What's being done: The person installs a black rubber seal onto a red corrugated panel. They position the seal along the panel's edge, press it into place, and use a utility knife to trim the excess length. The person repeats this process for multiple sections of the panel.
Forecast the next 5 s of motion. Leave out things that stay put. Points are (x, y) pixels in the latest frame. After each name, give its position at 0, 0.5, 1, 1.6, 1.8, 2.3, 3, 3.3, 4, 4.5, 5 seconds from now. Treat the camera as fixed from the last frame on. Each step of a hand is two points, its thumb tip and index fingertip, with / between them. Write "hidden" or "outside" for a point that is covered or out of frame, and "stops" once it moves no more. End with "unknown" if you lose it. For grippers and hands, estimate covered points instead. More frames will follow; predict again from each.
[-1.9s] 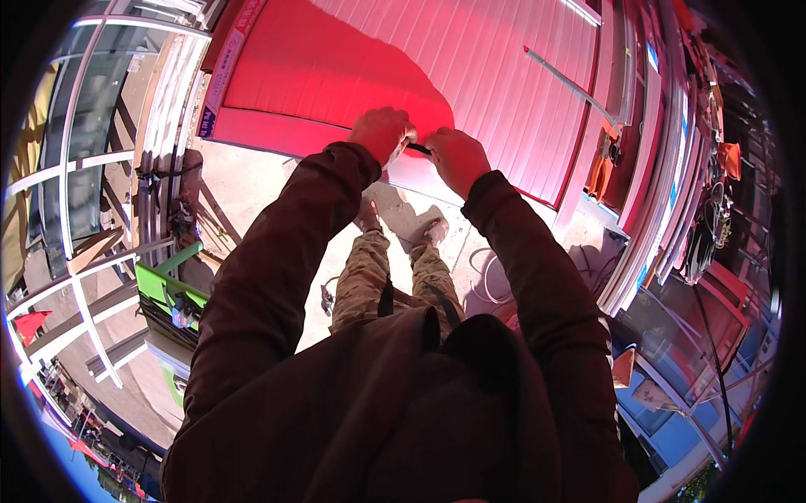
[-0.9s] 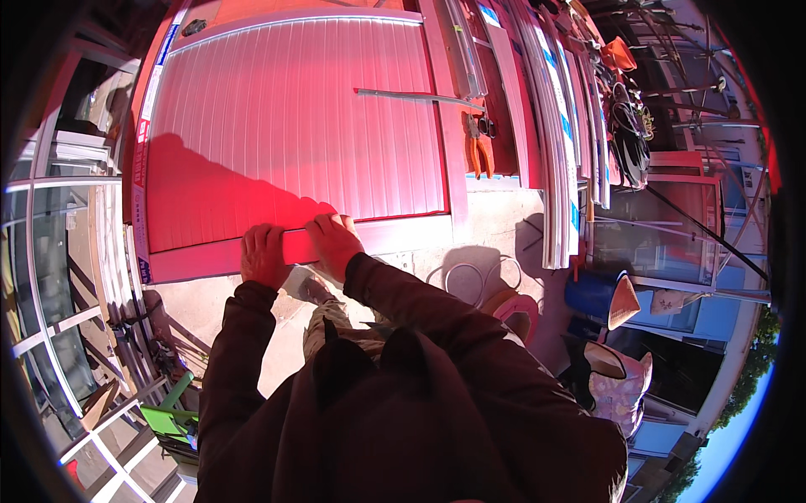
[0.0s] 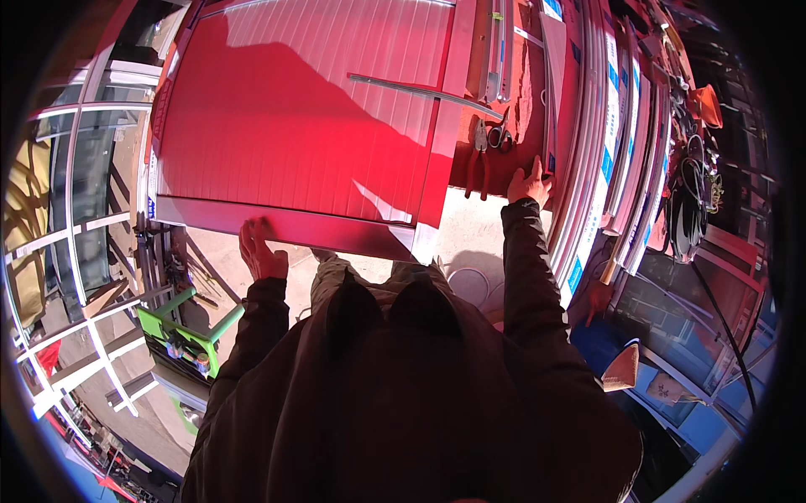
small slim metal hand tool: hidden hidden (398, 172) (214, 182) (173, 172) (178, 185) (255, 179) (384, 189) (430, 215) stops
left hand: (273, 252)/(257, 219) (307, 248)/(283, 227) (279, 235)/(265, 225) (204, 210)/(209, 197) (188, 219)/(189, 220) (181, 204)/(187, 200) (192, 205)/(202, 207) (293, 214)/(301, 214) (369, 227)/(377, 216) stops
right hand: (518, 170)/(539, 157) (542, 153)/(538, 162) (412, 195)/(410, 205) (194, 185)/(200, 187) (173, 178)/(184, 173) (175, 184)/(187, 175) (253, 178)/(268, 174) (382, 188)/(396, 183) (432, 215)/(446, 194) (429, 216)/(444, 194) (425, 213)/(437, 194)

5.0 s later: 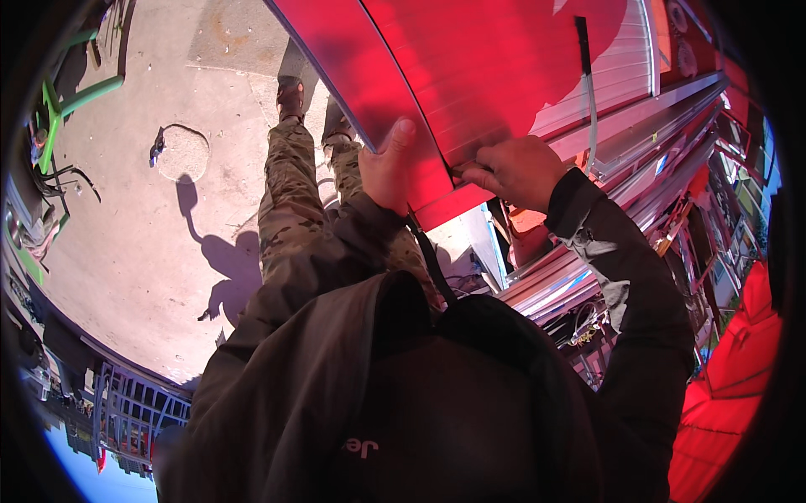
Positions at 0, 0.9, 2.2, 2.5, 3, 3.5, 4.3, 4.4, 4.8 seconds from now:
small slim metal hand tool: (463, 171) (462, 178) (503, 114) (545, 177) hidden hidden hidden hidden hidden
left hand: (405, 121)/(406, 109) (404, 119)/(412, 114) (345, 88)/(330, 76) outside outside (162, 26)/(161, 10) (49, 153)/(48, 158) (50, 153)/(48, 159) (39, 161)/(41, 164)
right hand: (468, 176)/(490, 170) (471, 184)/(472, 175) (503, 122)/(505, 115) (536, 177)/(544, 176) (537, 162)/(550, 163) outside unknown

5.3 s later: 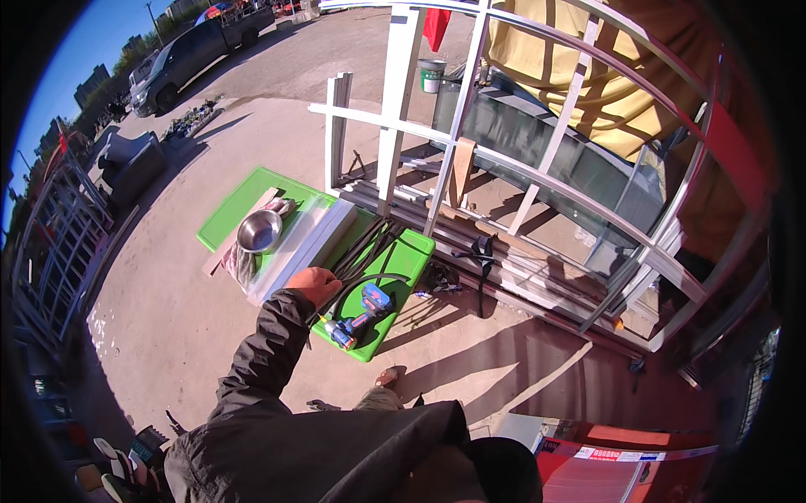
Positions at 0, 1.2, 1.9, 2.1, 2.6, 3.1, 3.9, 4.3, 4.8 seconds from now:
long black rubber seal: (346, 262) (595, 490) outside outside outside outside outside outside outside
left hand: (339, 286)/(333, 285) (592, 358)/(589, 355) (605, 469)/(611, 469) (615, 473)/(619, 470) (615, 461)/(609, 462) (604, 475)/(620, 469) (610, 477)/(625, 469) stops

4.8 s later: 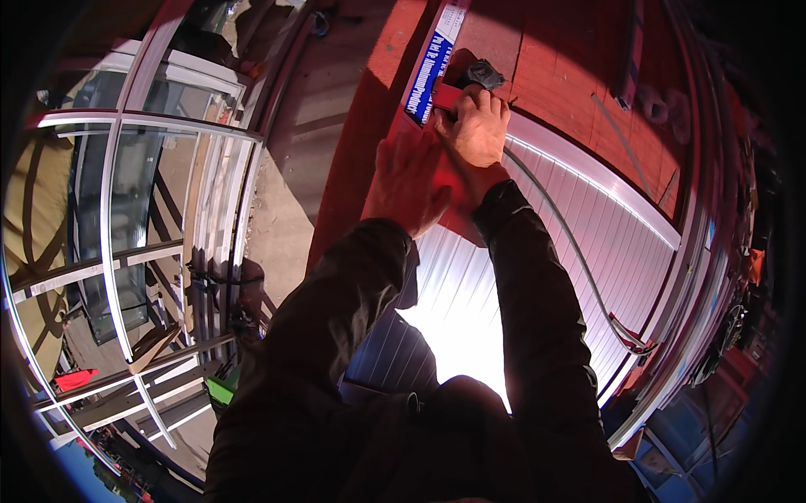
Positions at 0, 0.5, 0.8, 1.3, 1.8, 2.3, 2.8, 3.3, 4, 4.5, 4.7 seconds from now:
long black rubber seal: (554, 211) (561, 218) (566, 234) (567, 238) (616, 219) (620, 247) (646, 225) (638, 222) (634, 258) (646, 272) (645, 273)
black-handled scissors: hidden hidden hidden hidden hidden (671, 370) (671, 370) (671, 370) (642, 350) (666, 342) (669, 334)
left hand: (446, 189)/(437, 144) (446, 190)/(438, 146) (445, 189)/(437, 145) (428, 170)/(426, 136) (410, 154)/(392, 132) (614, 254)/(629, 232) (630, 240)/(640, 220) (670, 265)/(671, 254) (672, 276)/(664, 270) (676, 295)/(667, 287) (675, 298)/(665, 293)
right hand: (440, 111)/(459, 107) (444, 108)/(461, 89) (456, 115)/(465, 94) (585, 275)/(591, 270) (669, 272)/(664, 270) (621, 316)/(627, 313) (683, 265)/(681, 263) (677, 273)/(679, 267) (630, 351)/(632, 352) (657, 338)/(645, 326) (663, 331)/(647, 318)

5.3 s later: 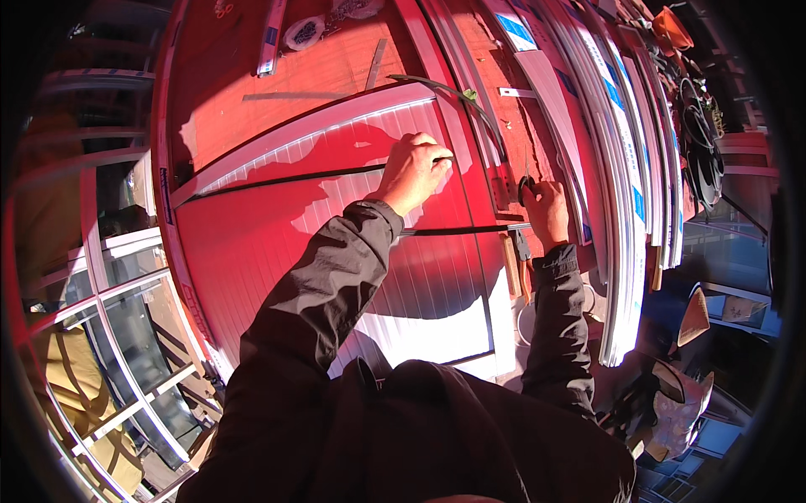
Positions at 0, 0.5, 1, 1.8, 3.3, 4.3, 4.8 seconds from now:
long black rubber seal: (321, 175) (307, 173) (313, 152) (331, 137) (253, 160) (259, 156) (301, 137)
left hand: (447, 163)/(447, 157) (403, 176)/(404, 167) (402, 125)/(403, 119) (434, 102)/(427, 90) (280, 152)/(267, 154) (327, 131)/(314, 113) (322, 134)/(312, 114)
right hand: (524, 189)/(534, 187) (450, 198)/(450, 192) (429, 183)/(443, 145) (429, 187)/(443, 149) (320, 140)/(324, 134) (374, 124)/(382, 117) (416, 109)/(424, 104)

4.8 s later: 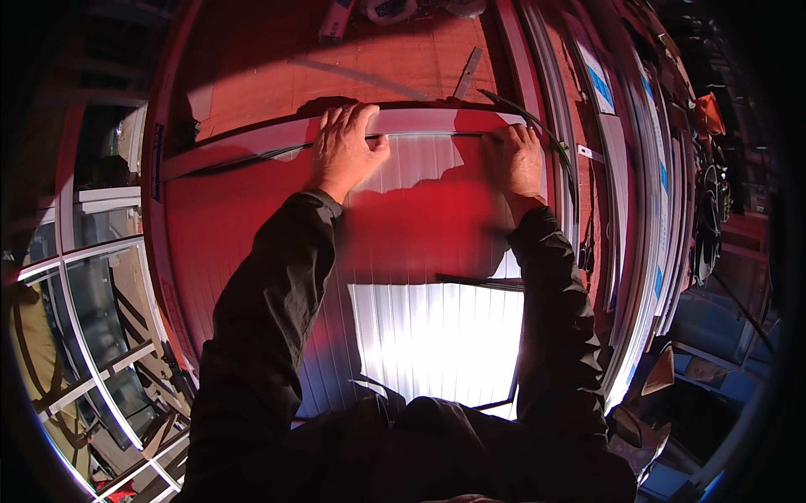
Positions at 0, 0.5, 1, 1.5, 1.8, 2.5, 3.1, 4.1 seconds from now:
long black rubber seal: (371, 137) (302, 145) (296, 142) (280, 146) (289, 143) (347, 125) stops
short black rubber seal piece: (539, 126) (539, 126) hidden hidden hidden (536, 126) (414, 290) (219, 246)
left hand: (379, 135)/(373, 107) (251, 169)/(242, 162) (254, 156)/(240, 161) (211, 167)/(200, 171) (188, 173)/(179, 168) (178, 190)/(171, 178) (407, 266)/(409, 252) (201, 283)/(173, 258)
right hand: (491, 137)/(501, 134) (384, 144)/(388, 129) (299, 147)/(304, 130) (304, 143)/(306, 127) (305, 141)/(309, 125) (558, 159)/(569, 154) (415, 335)/(421, 325) (188, 206)/(194, 182)

